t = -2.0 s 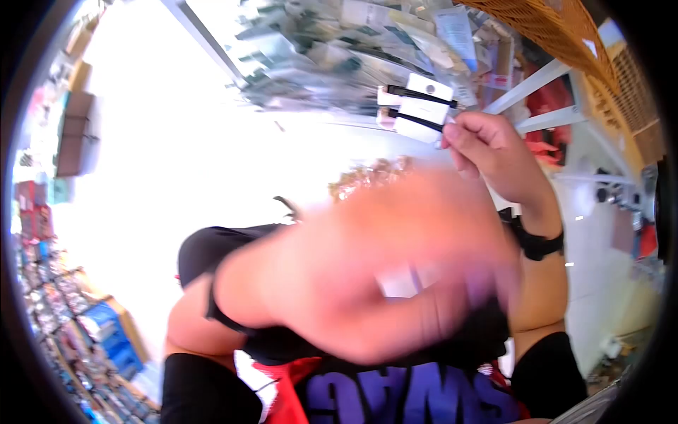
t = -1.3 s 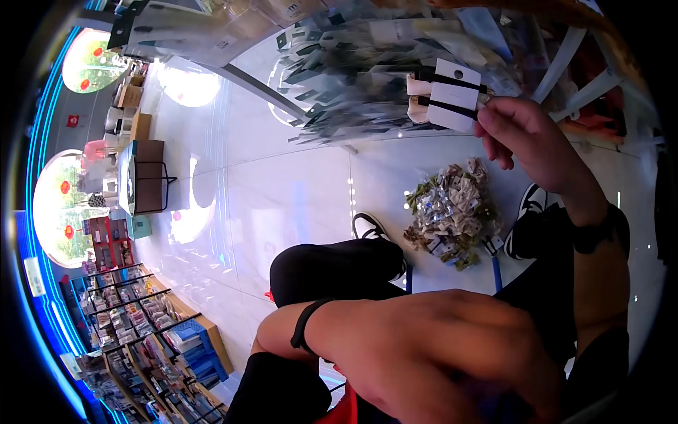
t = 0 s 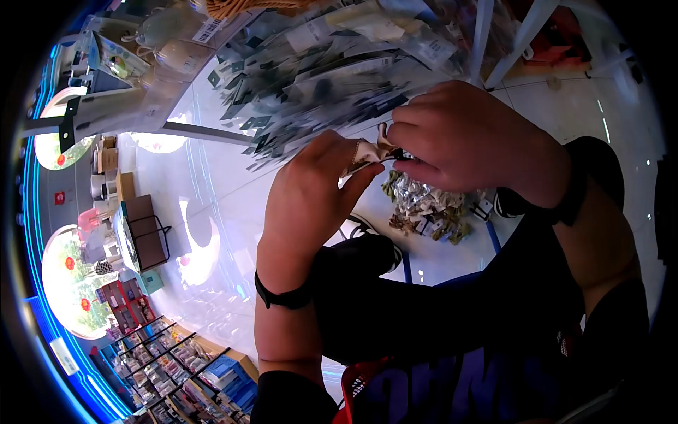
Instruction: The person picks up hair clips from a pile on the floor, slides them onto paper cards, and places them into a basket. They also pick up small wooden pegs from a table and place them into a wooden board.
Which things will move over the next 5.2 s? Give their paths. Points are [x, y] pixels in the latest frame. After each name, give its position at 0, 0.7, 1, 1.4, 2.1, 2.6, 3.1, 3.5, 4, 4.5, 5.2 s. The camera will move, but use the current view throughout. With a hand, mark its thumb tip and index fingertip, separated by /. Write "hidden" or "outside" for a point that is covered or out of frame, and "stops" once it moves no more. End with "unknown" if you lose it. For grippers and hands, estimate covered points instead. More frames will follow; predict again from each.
white paper card with cream bow clip: [362, 157] [331, 146] [281, 106] [284, 105] [331, 109] [359, 131] [412, 161] [418, 186] [418, 180] hidden hidden
cream bow hair clip: [386, 148] [397, 122] [366, 74] [349, 71] [337, 99] [345, 112] [407, 151] [414, 178] [413, 174] hidden hidden
left hand: [377, 167]/[366, 153] [345, 156]/[331, 142] [270, 113]/[281, 114] [286, 114]/[297, 107] [340, 118]/[347, 110] [386, 140]/[365, 109] [399, 397]/[410, 373] [407, 413]/[427, 405] [417, 394]/[434, 368] outside [243, 406]/[273, 396]
right hand: [409, 163]/[408, 137] [411, 121]/[411, 112] [391, 75]/[407, 88] [377, 76]/[380, 92] [369, 98]/[366, 109] [378, 87]/[358, 125] [415, 146]/[405, 136] [419, 175]/[408, 167] [431, 161]/[435, 149] [383, 191]/[387, 177] unknown

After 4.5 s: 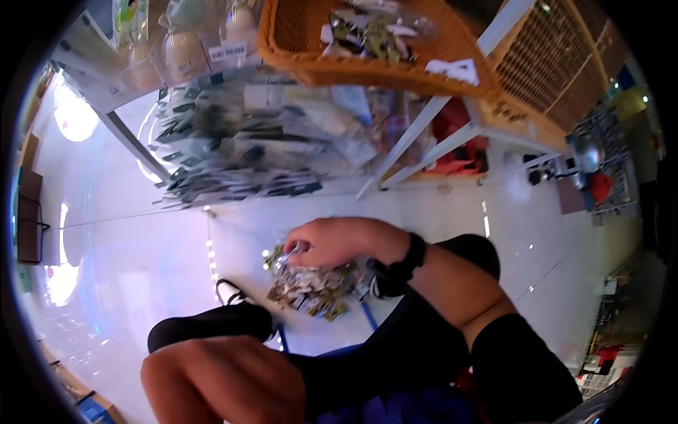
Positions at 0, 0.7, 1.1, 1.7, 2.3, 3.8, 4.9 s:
card with two bead-edged olive bow clips: [371, 37] [371, 37] [364, 12] outside outside [324, 219] [319, 195]
left hand: outside outside [307, 267]/[320, 262] outside outside [292, 231]/[319, 214] [290, 209]/[300, 196]
right hand: [298, 257]/[299, 245] outside [367, 36]/[350, 2] outside outside [357, 197]/[332, 183] [368, 213]/[356, 148]

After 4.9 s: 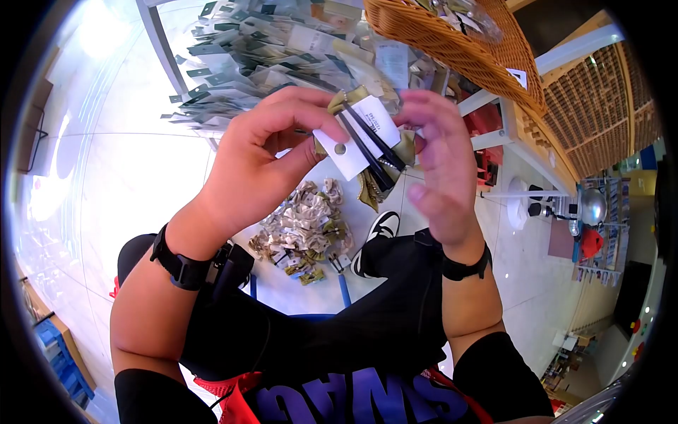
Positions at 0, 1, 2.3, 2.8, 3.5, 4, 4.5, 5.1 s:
card with two bead-edged olive bow clips: [360, 139] [360, 124] [367, 136] [365, 134] [365, 149] [349, 161] [324, 211] [348, 230]
left hand: [322, 146]/[342, 133] [315, 138]/[328, 136] [323, 147]/[337, 145] [317, 150]/[328, 149] [322, 152]/[335, 142] [334, 145]/[333, 140] [320, 206]/[314, 195] [344, 193]/[345, 196]
right hand: [408, 169]/[417, 104] [384, 149]/[391, 150] [396, 151]/[397, 169] [397, 148]/[396, 164] [407, 137]/[390, 173] [379, 145]/[369, 153] [368, 173]/[380, 158] [383, 177]/[391, 164]

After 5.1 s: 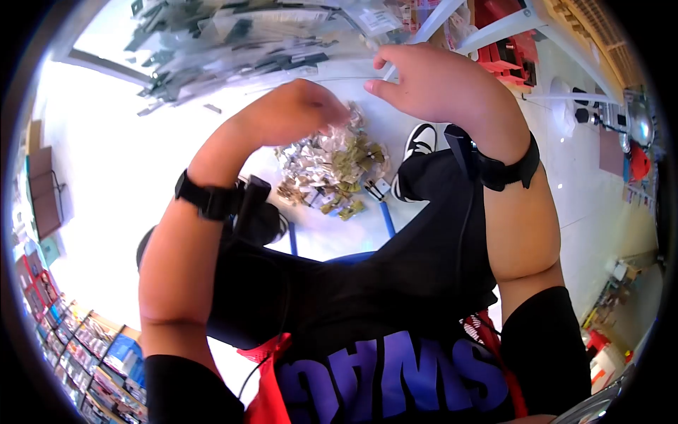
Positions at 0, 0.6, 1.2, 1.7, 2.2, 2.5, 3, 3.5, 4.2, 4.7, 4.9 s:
white paper card with olive pearl bow clip: hidden hidden hidden hidden hidden hidden hidden [350, 58] [284, 91] [298, 148] [291, 114]
olive pearl bow hair clip: hidden hidden hidden hidden hidden hidden hidden [352, 78] [303, 94] [318, 122] [256, 131]

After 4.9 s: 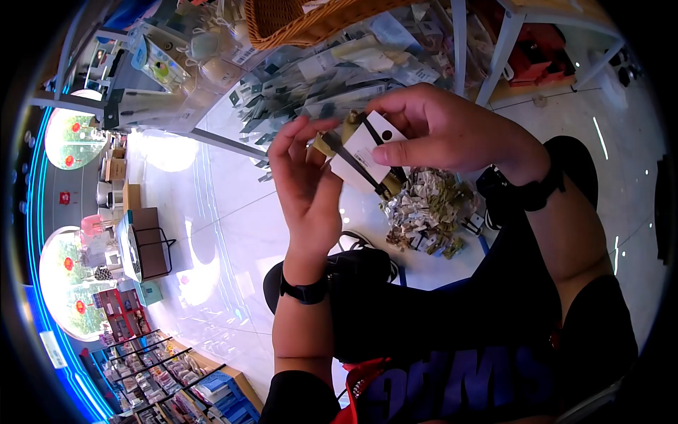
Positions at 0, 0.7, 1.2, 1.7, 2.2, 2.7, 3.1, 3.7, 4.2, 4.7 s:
white paper card with olive pearl bow clip: [366, 154] [311, 126] [322, 129] [325, 131] [297, 124] [309, 135] [340, 146] [366, 153] [348, 141] [337, 129]
olive pearl bow hair clip: [353, 163] [316, 134] [328, 135] [335, 136] [349, 129] [372, 135] [371, 151] [377, 157] [353, 147] [341, 136]
left hand: [342, 165]/[312, 118] [309, 139]/[309, 122] [320, 139]/[315, 119] [326, 140]/[322, 122] [294, 137]/[287, 121] [305, 142]/[298, 123] [327, 154]/[336, 133] [354, 163]/[364, 145] [333, 142]/[302, 110] [331, 145]/[345, 146]
right hand: [373, 158]/[357, 146] [365, 141]/[372, 108] [361, 157]/[384, 137] [370, 158]/[387, 145] [373, 154]/[401, 144] [400, 149]/[422, 142] [398, 161]/[418, 154] [395, 168]/[416, 162] [383, 160]/[404, 158] [369, 149]/[381, 157]

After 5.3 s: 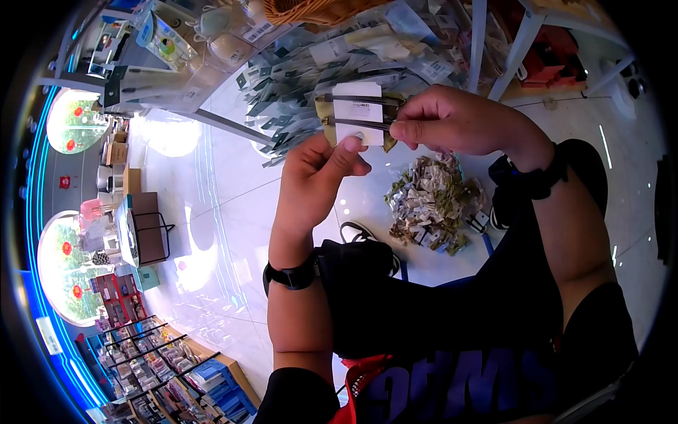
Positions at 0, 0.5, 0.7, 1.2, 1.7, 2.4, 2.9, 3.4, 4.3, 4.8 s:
white paper card with olive pearl bow clip: [358, 113] [364, 117] [366, 120] [370, 124] [371, 122] [375, 124] [393, 148] [445, 186] [466, 185] [466, 185]
olive pearl bow hair clip: [360, 124] [366, 129] [367, 131] [372, 135] [373, 133] [377, 134] [395, 156] [446, 192] [465, 191] [465, 191]
left hand: [357, 139]/[365, 149] [350, 133]/[363, 138] [352, 134]/[366, 137] [360, 140]/[368, 143] [362, 141]/[370, 144] [366, 142]/[373, 141] [378, 143]/[382, 134] [438, 181]/[431, 177] [465, 339]/[467, 351] unknown
right hand: [392, 138]/[419, 154] [396, 120]/[395, 119] [396, 124]/[401, 130] [402, 133]/[404, 134] [399, 129]/[401, 134] [395, 94]/[385, 109] [400, 138]/[385, 118] [439, 138]/[439, 120] [474, 111]/[475, 115] unknown

